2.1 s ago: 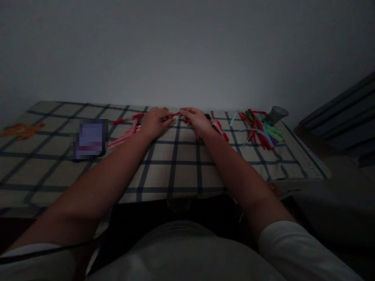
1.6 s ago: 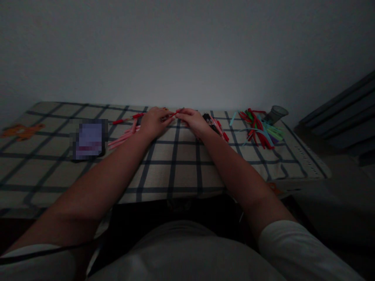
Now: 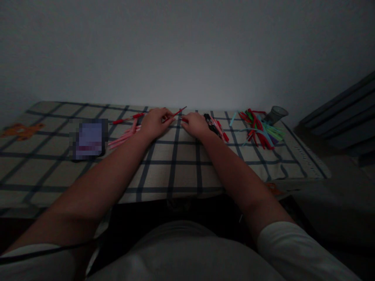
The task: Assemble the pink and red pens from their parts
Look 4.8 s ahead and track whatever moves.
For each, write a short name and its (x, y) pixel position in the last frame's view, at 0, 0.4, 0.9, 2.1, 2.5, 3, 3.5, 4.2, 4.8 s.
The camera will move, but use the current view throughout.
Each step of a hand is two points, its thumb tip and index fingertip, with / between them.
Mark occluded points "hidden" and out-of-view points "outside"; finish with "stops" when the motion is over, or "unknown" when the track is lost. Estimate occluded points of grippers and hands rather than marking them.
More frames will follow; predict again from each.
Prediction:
red pen grip with tip: (184, 119) (184, 121) (184, 123) (196, 101) (195, 102) (192, 103) (189, 105) (196, 101) (191, 104)
right hand: (182, 124)/(181, 119) (185, 124)/(182, 123) (184, 124)/(184, 124) (192, 100)/(195, 102) (190, 97)/(194, 101) (188, 100)/(193, 102) (184, 103)/(190, 104) (190, 96)/(195, 101) (186, 101)/(192, 103)

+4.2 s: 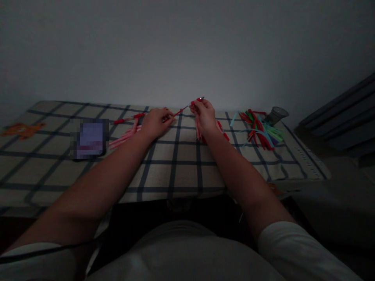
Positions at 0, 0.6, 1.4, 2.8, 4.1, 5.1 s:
red pen grip with tip: (196, 101) (191, 104) (183, 110) (180, 113) (181, 113) (177, 113)
right hand: (191, 96)/(196, 101) (187, 101)/(192, 103) (178, 108)/(185, 108) (175, 110)/(184, 111) (177, 111)/(185, 111) (174, 104)/(180, 113)

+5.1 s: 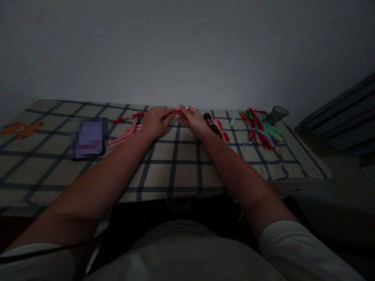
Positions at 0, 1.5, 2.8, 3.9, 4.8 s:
right hand: (174, 103)/(180, 112) (176, 102)/(180, 106) (175, 104)/(182, 110) (178, 101)/(178, 103) (177, 103)/(182, 110)

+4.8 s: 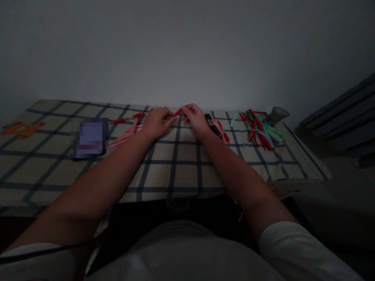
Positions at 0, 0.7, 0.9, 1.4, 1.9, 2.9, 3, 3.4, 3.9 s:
pink pen barrel with red refill: (172, 117) (172, 116) (172, 116) (172, 117) (173, 117) (186, 127) stops
red pen grip with tip: (179, 112) (179, 112) (179, 112) (179, 112) (179, 112) (188, 111) stops
left hand: (176, 118)/(173, 118) (176, 117)/(176, 120) (175, 117)/(176, 118) (176, 117)/(176, 117) (177, 118)/(176, 117) (186, 138)/(188, 129) (187, 138)/(187, 130) (184, 140)/(190, 126) (185, 141)/(191, 125)
right hand: (177, 103)/(182, 110) (175, 103)/(180, 113) (175, 103)/(181, 113) (174, 103)/(180, 112) (175, 103)/(180, 112) (182, 98)/(180, 106) (182, 99)/(180, 107) (184, 95)/(181, 102) (183, 96)/(180, 103)

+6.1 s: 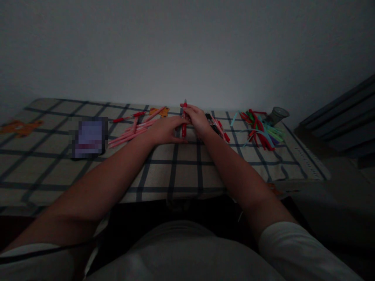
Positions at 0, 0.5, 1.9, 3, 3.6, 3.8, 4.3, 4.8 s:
pink pen barrel with red refill: (184, 125) (203, 113) (205, 130) hidden hidden hidden hidden hidden
red pen grip with tip: (185, 107) (208, 98) hidden hidden hidden hidden hidden hidden
pink pen barrel: (128, 137) (128, 137) (128, 137) hidden (151, 137) (153, 135) (166, 116) (175, 121)
left hand: (185, 141)/(190, 123) (185, 135)/(189, 117) (171, 116)/(172, 111) unknown
right hand: (179, 102)/(178, 106) (202, 97)/(207, 94) (203, 116)/(200, 115) (193, 110)/(192, 112) (188, 112)/(187, 114) (188, 112)/(187, 114) (186, 112)/(185, 115) (179, 120)/(178, 120)

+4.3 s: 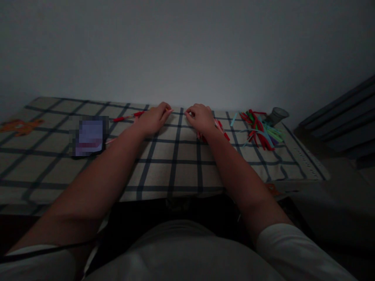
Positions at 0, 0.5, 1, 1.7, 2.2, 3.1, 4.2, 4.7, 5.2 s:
pink pen barrel: (166, 116) (175, 120) (175, 121) (175, 119) (175, 119) (176, 120) stops
left hand: (171, 112)/(170, 112) (176, 121)/(174, 121) (175, 121)/(172, 120) (174, 120)/(174, 119) (174, 120)/(173, 119) (175, 121)/(173, 121) (175, 122)/(172, 121) (176, 123)/(172, 124) (175, 126)/(172, 124)
right hand: (186, 112)/(185, 115) (179, 119)/(178, 119) (178, 120)/(178, 122) (178, 120)/(177, 124) (179, 118)/(178, 122) (179, 120)/(180, 121) stops

